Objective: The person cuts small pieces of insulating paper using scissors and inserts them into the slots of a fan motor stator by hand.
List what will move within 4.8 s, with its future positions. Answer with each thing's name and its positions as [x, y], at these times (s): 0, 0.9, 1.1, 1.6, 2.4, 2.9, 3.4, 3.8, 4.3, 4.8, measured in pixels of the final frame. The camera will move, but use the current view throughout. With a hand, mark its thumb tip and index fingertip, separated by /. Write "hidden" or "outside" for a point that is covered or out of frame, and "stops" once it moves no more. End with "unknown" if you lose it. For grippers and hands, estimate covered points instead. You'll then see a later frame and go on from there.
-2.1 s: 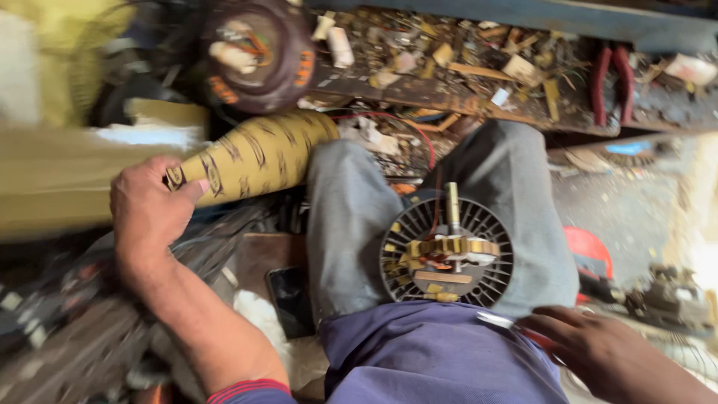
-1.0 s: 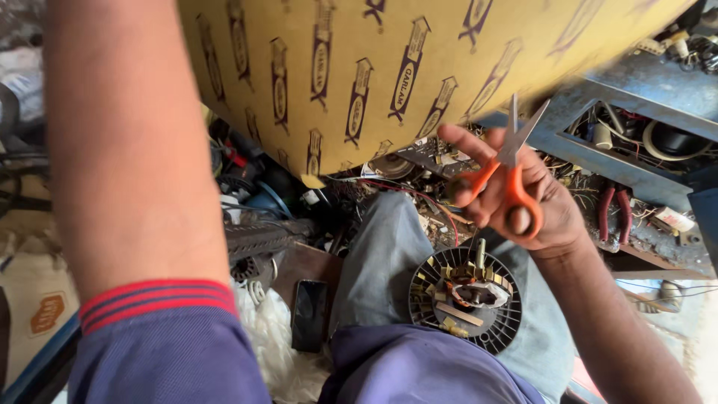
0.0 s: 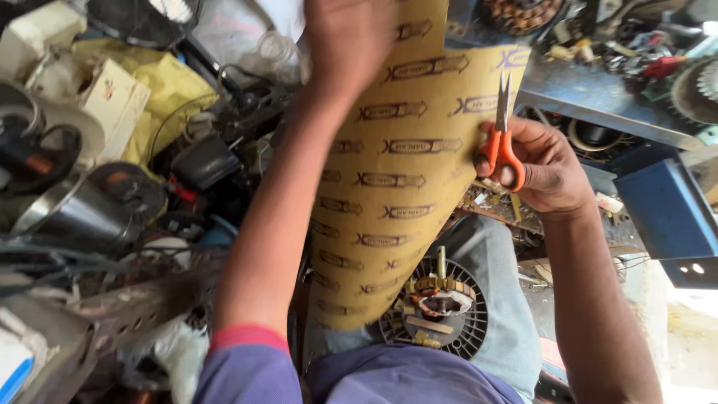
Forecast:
large rolled sheet of yellow insulating paper: [393, 157] [402, 100] [414, 68] [470, 138] [472, 157] [471, 153] [480, 148] [479, 146] [487, 128] [477, 107]
orange-handled scissors: [501, 137] [555, 114] [548, 113] [493, 333] [429, 295] [429, 293] [427, 294] [426, 294] [429, 286] [436, 282]
left hand: [346, 15]/[333, 23] [245, 20]/outside [250, 28]/[243, 0] [363, 221]/[359, 195] [382, 233]/[384, 202] [381, 232]/[383, 200] [381, 234]/[382, 202] [379, 236]/[380, 202] [382, 245]/[381, 211] [386, 255]/[385, 218]
right hand: [507, 178]/[492, 129] [560, 152]/[545, 122] [548, 139]/[537, 109] [501, 345]/[485, 291] [441, 337]/[417, 278] [435, 332]/[418, 273] [436, 335]/[416, 276] [434, 337]/[416, 277] [428, 324]/[418, 277] [438, 319]/[430, 267]

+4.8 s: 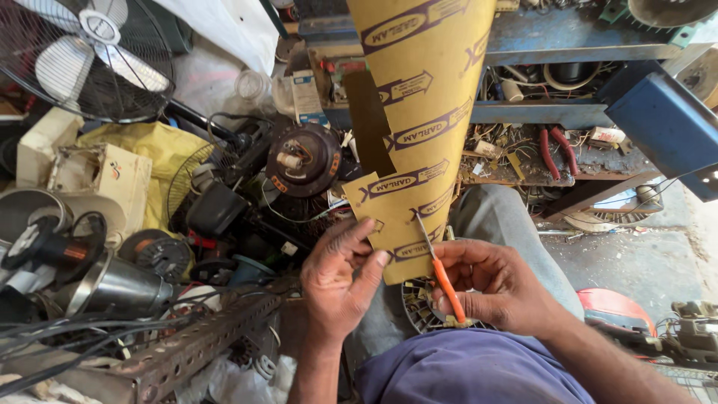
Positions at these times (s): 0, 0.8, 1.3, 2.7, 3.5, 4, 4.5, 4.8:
large rolled sheet of yellow insulating paper: [421, 95] [415, 44] [387, 51] [306, 83] [315, 90] [279, 110] [298, 141] [324, 147]
orange-handled scissors: [438, 267] [438, 257] [438, 250] [405, 215] [394, 205] [395, 172] [418, 223] [452, 206]
strip of yellow insulating paper: hidden hidden hidden hidden hidden [369, 246] [409, 193] [454, 172]
left hand: [380, 255]/[367, 221] [383, 268]/[375, 230] [381, 278]/[373, 238] [365, 278]/[352, 236] [359, 278]/[343, 237] [358, 279]/[344, 240] [367, 223]/[327, 202] [384, 168]/[315, 179]
right hand: [447, 302]/[430, 255] [442, 291]/[422, 245] [447, 292]/[420, 236] [418, 255]/[390, 202] [411, 246]/[378, 193] [408, 219]/[379, 166] [440, 256]/[412, 218] [464, 233]/[447, 197]

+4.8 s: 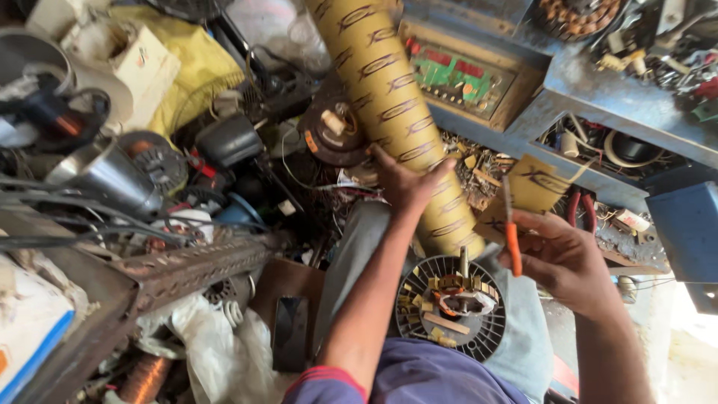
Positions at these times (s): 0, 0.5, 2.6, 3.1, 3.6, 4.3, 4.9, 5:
orange-handled scissors: [510, 228] [528, 226] hidden hidden [554, 262] [522, 326] [508, 306] [508, 304]
strip of yellow insulating paper: [527, 196] [538, 203] hidden hidden [557, 214] [551, 240] [558, 261] [556, 259]
left hand: [444, 164]/[368, 146] [430, 152]/[388, 145] outside [4, 150]/outside [392, 81]/[392, 51] [502, 240]/[510, 226] [514, 252]/[516, 243] [513, 251]/[515, 243]
right hand: [512, 259]/[508, 218] [525, 258]/[525, 219] unknown

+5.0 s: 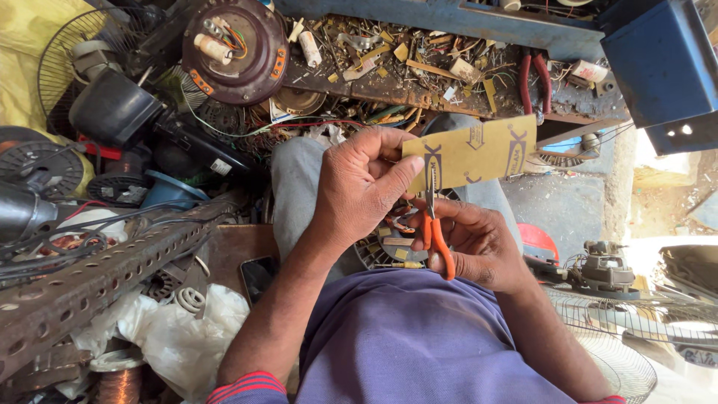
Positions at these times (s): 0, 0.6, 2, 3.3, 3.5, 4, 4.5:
orange-handled scissors: [433, 224] [428, 223] [429, 268] [422, 261] [422, 256] [421, 254] [424, 248]
strip of yellow insulating paper: [471, 154] [467, 152] [422, 172] hidden hidden hidden hidden
small piece of yellow insulating paper: hidden hidden hidden [405, 197] [408, 195] [410, 195] [417, 207]
left hand: [417, 159]/[418, 148] [414, 158]/[413, 146] [387, 173]/[396, 163] [404, 207]/[405, 178] [408, 205]/[411, 177] [408, 202]/[413, 176] [417, 217]/[421, 189]
right hand: [433, 265]/[420, 204] [431, 264]/[419, 207] [445, 286]/[427, 250] [423, 301]/[407, 242] [421, 295]/[407, 237] [420, 292]/[408, 239] [425, 277]/[415, 234]

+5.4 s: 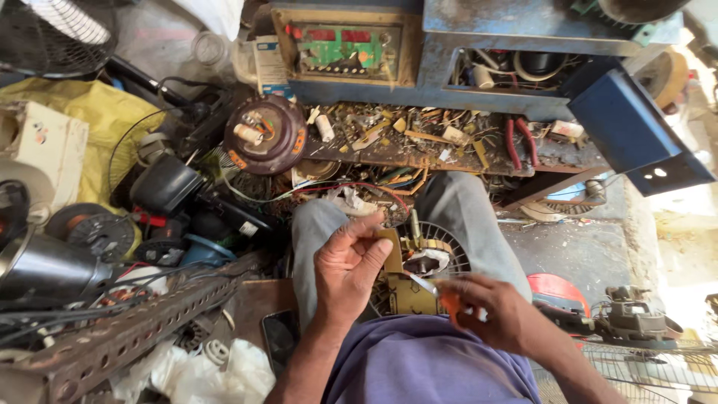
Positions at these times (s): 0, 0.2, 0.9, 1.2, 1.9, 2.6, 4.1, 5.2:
orange-handled scissors: [442, 295] [444, 291] [436, 295] [434, 289] [423, 285] [424, 285] [422, 288] [429, 285]
small piece of yellow insulating paper: [389, 250] [398, 241] [389, 257] [412, 232] [401, 239] [403, 234] hidden [402, 231]
left hand: [386, 246]/[381, 220] [392, 241]/[379, 212] [391, 248]/[382, 234] [401, 241]/[399, 229] [401, 240]/[400, 219] [405, 238]/[403, 216] [374, 235]/[387, 196] [403, 241]/[402, 222]
right hand: [461, 319]/[435, 280] [449, 319]/[434, 277] [450, 317]/[434, 285] [441, 320]/[429, 282] [431, 322]/[413, 271] [429, 322]/[411, 272] [426, 320]/[412, 266] [434, 321]/[414, 270]

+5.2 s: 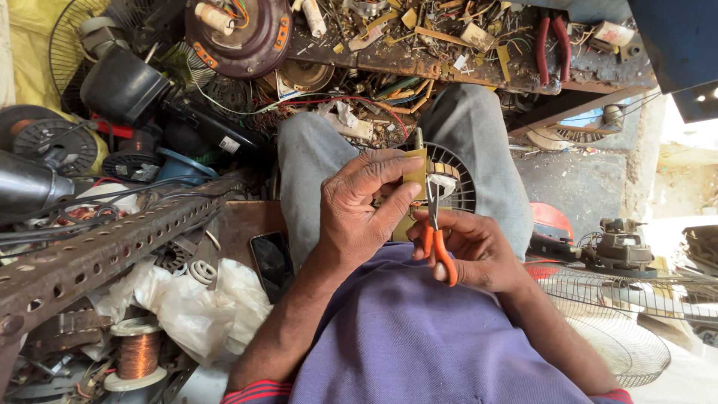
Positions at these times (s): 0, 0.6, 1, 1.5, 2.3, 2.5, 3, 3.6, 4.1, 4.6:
orange-handled scissors: [435, 235] [427, 234] [429, 234] [437, 226] [425, 239] [437, 234] [437, 234] [441, 225] [447, 242] [428, 247]
small piece of yellow insulating paper: [414, 174] [415, 173] [421, 184] [433, 195] [397, 192] [409, 189] [432, 173] [419, 182] [405, 178] [411, 179]
left hand: [414, 186]/[416, 163] [418, 186]/[420, 162] [421, 198]/[425, 171] [432, 213]/[437, 186] [390, 177]/[390, 168] [397, 184]/[395, 174] [418, 177]/[414, 165] [413, 180]/[420, 167] [405, 190]/[405, 161] [413, 188]/[411, 161]
right hand: [437, 275]/[420, 216] [427, 274]/[415, 214] [424, 267]/[416, 219] [430, 256]/[424, 208] [441, 256]/[432, 240] [442, 247]/[439, 236] [453, 186]/[457, 175] [462, 230]/[446, 206] [450, 265]/[434, 221] [432, 282]/[414, 225]

